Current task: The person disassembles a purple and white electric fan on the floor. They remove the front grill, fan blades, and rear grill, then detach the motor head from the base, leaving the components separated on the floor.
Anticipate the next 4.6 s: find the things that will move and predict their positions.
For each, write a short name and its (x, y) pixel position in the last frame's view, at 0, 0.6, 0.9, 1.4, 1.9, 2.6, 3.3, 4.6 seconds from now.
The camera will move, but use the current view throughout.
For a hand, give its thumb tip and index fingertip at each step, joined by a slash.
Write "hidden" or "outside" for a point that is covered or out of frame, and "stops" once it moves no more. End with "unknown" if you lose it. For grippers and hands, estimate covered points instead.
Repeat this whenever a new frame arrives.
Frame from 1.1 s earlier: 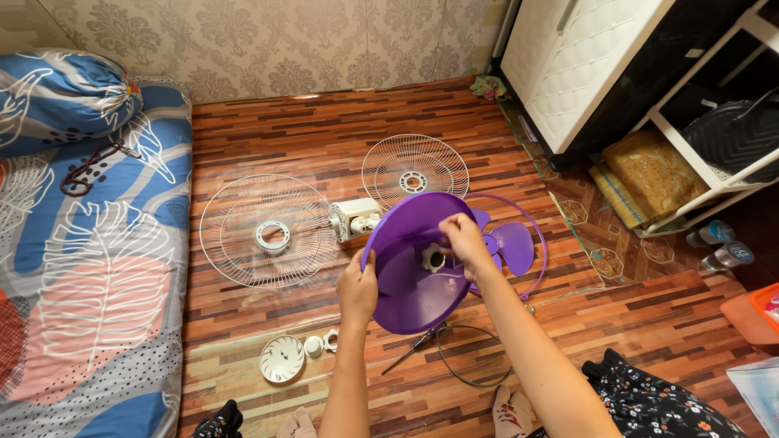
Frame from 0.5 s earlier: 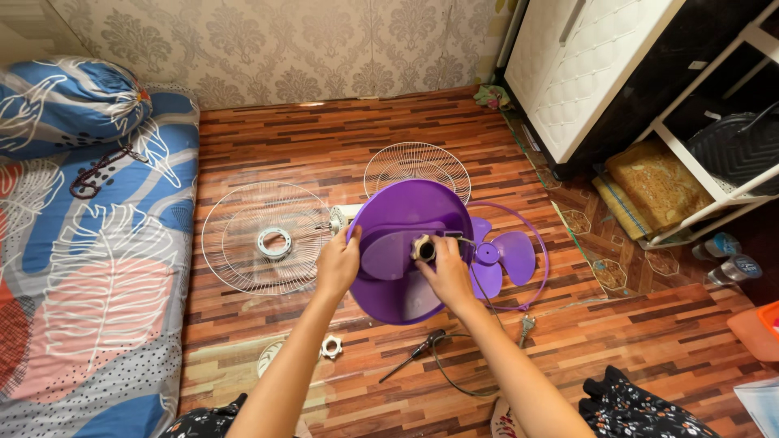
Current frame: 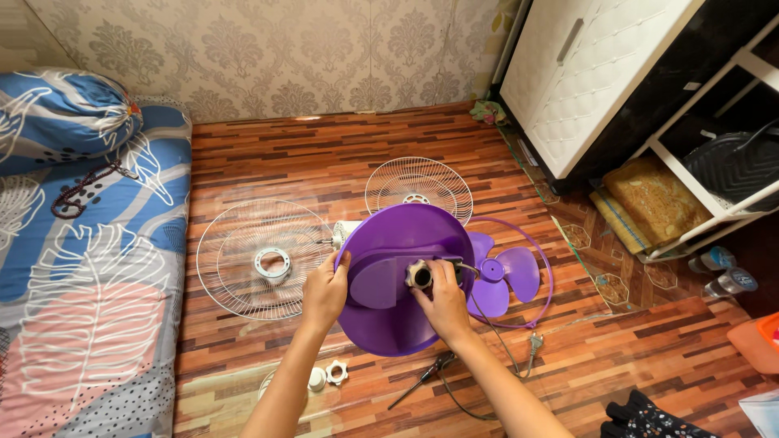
purple round fan base: (405, 280) (395, 277) (393, 274) (391, 270) (392, 282) stops
left hand: (347, 251)/(349, 253) (334, 249)/(337, 250) stops
right hand: (413, 290)/(426, 263) (406, 288)/(417, 261) (406, 286)/(415, 257) (405, 282)/(413, 253) (421, 286)/(399, 270) (400, 285)/(414, 258) (406, 301)/(396, 283) (396, 287)/(404, 262)

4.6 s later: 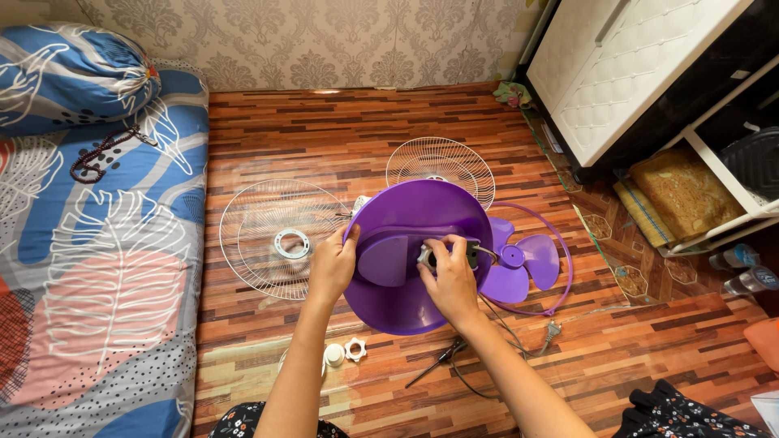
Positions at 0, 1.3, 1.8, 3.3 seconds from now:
right hand: (419, 266)/(429, 241) (424, 285)/(414, 265) (427, 294)/(430, 263) (419, 265)/(440, 239)

